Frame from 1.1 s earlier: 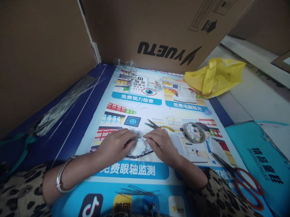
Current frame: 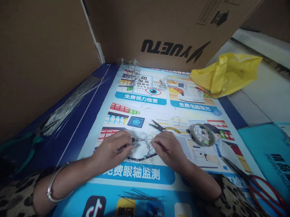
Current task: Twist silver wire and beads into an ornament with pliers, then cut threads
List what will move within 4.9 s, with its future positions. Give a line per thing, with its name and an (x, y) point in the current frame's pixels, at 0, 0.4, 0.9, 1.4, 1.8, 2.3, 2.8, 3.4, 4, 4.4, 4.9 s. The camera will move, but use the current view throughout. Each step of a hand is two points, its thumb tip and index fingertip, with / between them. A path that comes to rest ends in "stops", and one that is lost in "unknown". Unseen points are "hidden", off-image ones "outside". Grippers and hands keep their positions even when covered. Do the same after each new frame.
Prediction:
left hand: (131, 146)/(133, 147) (132, 146)/(133, 146) (131, 145)/(134, 146) (124, 150)/(134, 146) (128, 157)/(135, 156) (131, 154)/(135, 156) (133, 152)/(134, 155) (137, 171)/(140, 159) (136, 163)/(139, 161) (135, 162)/(138, 159) (134, 161)/(138, 159)
right hand: (154, 143)/(154, 147) (154, 143)/(154, 147) (154, 143)/(153, 146) (154, 142)/(153, 147) (153, 143)/(153, 147) (153, 143)/(153, 146) (152, 143)/(153, 146) (152, 143)/(152, 146) (151, 160)/(149, 145) (149, 155)/(149, 143) (151, 154)/(146, 141)

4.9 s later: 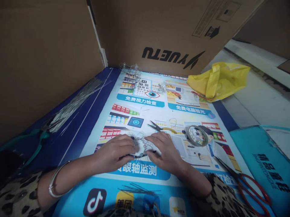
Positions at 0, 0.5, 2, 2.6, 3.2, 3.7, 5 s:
silver wire and bead ornament: (140, 146) (140, 145) (132, 144) stops
short curved silver wire piece: (145, 109) (145, 109) hidden hidden (140, 107) (141, 108) (140, 114)
left hand: (134, 157)/(137, 155) (131, 154)/(134, 152) (120, 132)/(128, 134) (133, 104)/(134, 106) (142, 106)/(141, 108) (142, 108)/(140, 110) (142, 109)/(140, 112)
right hand: (149, 151)/(145, 139) (186, 119)/(183, 118) (148, 110)/(147, 111) (147, 108)/(144, 105) (141, 110)/(143, 108) (160, 128)/(164, 121) (167, 136)/(165, 133)

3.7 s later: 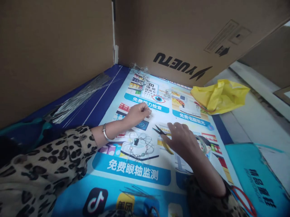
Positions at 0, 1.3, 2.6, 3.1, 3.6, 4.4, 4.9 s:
short curved silver wire piece: (150, 112) (150, 118) (153, 125) stops
left hand: (150, 111)/(148, 114) (150, 113)/(148, 115) (153, 117)/(150, 118) (154, 120)/(151, 121) (154, 120)/(151, 121) (157, 118)/(151, 121) (157, 121)/(152, 124)
right hand: (164, 134)/(168, 127) (170, 142)/(168, 139) (161, 134)/(167, 128) (161, 134)/(166, 128) (162, 134)/(165, 129) (160, 136)/(166, 137) (161, 138)/(162, 139)

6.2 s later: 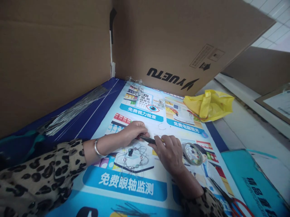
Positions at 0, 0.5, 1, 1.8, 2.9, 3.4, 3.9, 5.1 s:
yellow-handled needle-nose pliers: (152, 142) (153, 145) (154, 148) (162, 144) (150, 145) (147, 146) (148, 147) (147, 153)
short curved silver wire piece: (141, 137) (142, 137) (145, 141) (148, 133) hidden hidden hidden hidden
left hand: (149, 132)/(146, 133) (149, 132)/(145, 134) (150, 136)/(148, 140) (146, 134)/(143, 137) (132, 164)/(128, 157) (130, 158)/(133, 157) (127, 157)/(129, 162) (129, 154)/(128, 160)
right hand: (150, 144)/(156, 139) (150, 147)/(153, 147) (151, 149)/(154, 155) (161, 147)/(162, 144) (149, 148)/(151, 146) (146, 149)/(149, 148) (147, 150)/(150, 148) (147, 155)/(150, 153)

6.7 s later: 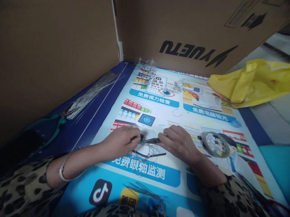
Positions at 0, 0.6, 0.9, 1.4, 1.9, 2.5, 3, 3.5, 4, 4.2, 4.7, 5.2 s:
yellow-handled needle-nose pliers: (157, 140) (158, 139) (158, 138) (161, 141) (155, 145) stops
left hand: (137, 138)/(137, 143) (136, 140)/(136, 144) (140, 141)/(141, 141) (138, 140)/(138, 143) (136, 140)/(141, 143) (136, 147)/(140, 149) (135, 150)/(141, 150) (134, 145)/(140, 146) (134, 146)/(139, 144) (134, 143)/(139, 141) stops
right hand: (156, 144)/(162, 139) (157, 143)/(160, 138) (157, 141)/(161, 138) (162, 142)/(164, 140) (158, 147)/(160, 146) (157, 147)/(159, 146) (157, 146)/(159, 146) (157, 147)/(159, 146) (158, 146)/(158, 144) (159, 145)/(158, 142) (160, 145)/(158, 141) (162, 144)/(158, 141)

